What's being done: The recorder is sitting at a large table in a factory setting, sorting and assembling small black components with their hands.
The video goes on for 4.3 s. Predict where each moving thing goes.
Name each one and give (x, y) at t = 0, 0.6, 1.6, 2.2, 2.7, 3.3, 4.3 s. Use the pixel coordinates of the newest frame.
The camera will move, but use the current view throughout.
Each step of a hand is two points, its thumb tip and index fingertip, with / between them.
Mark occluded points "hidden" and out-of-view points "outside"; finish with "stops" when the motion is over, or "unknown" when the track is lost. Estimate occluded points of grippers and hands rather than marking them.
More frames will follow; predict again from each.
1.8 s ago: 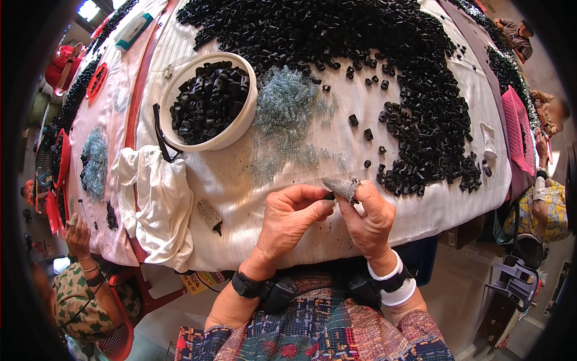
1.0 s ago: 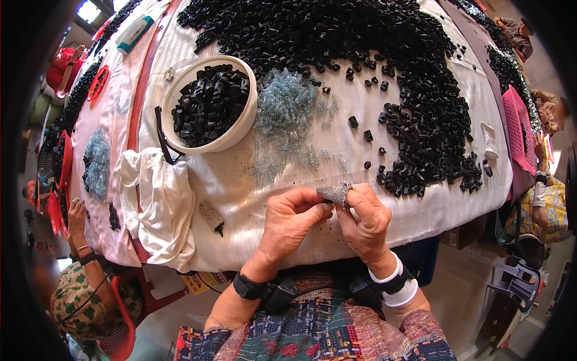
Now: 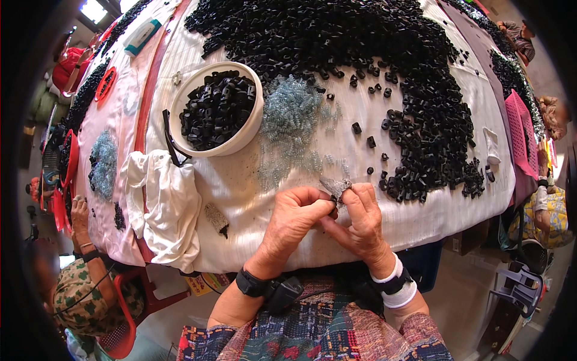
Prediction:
right hand: (326, 215)/(339, 191) (332, 216)/(341, 196) (331, 216)/(340, 200) (329, 218)/(339, 203) (333, 212)/(343, 202) (353, 208)/(349, 185) (343, 209)/(344, 191)

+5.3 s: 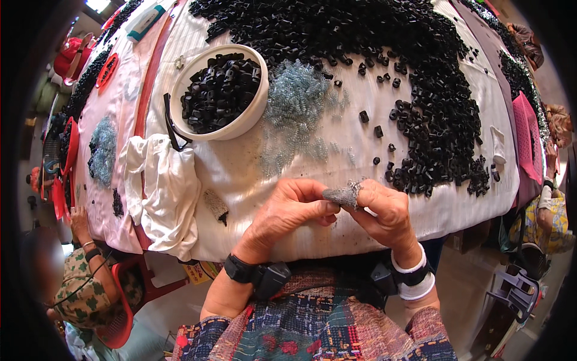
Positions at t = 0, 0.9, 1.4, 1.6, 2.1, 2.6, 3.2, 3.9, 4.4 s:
small black plastic clip: (332, 202) (336, 187) (340, 186) (339, 189) (338, 195) (337, 188) (336, 195) (333, 177) (347, 170)
left hand: (335, 204)/(337, 203) (329, 187)/(333, 186) (334, 188)/(336, 185) (332, 186)/(334, 187) (329, 193)/(331, 192) (331, 194)/(334, 190) (331, 200)/(335, 193) (327, 182)/(331, 174) (342, 175)/(347, 166)
right hand: (352, 208)/(350, 199) (327, 203)/(342, 183) (334, 198)/(347, 180) (333, 199)/(345, 182) (332, 202)/(342, 187) (343, 195)/(347, 172) (366, 180)/(369, 163) (383, 169)/(378, 154) (375, 166)/(380, 153)

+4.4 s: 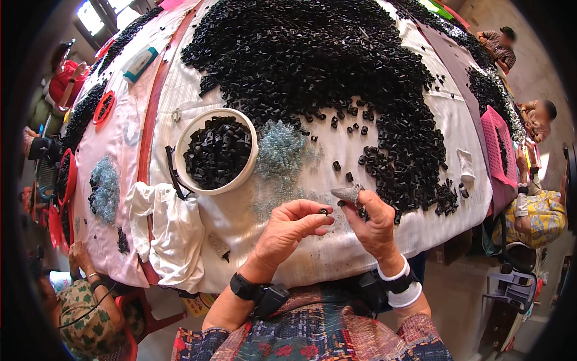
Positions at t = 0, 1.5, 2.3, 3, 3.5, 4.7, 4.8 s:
small black plastic clip: (324, 212) (340, 200) (321, 195) (324, 204) (324, 211) (331, 203) (332, 203)
left hand: (320, 216)/(324, 208) (332, 207)/(338, 196) (319, 204)/(318, 194) (323, 212)/(321, 204) (322, 217)/(320, 214) (330, 207)/(330, 206) (329, 206)/(330, 205)
right hand: (347, 206)/(350, 196) (351, 200)/(351, 183) (328, 192)/(335, 182) (334, 206)/(334, 193) (335, 215)/(328, 203) (337, 204)/(342, 186) (337, 204)/(342, 186)

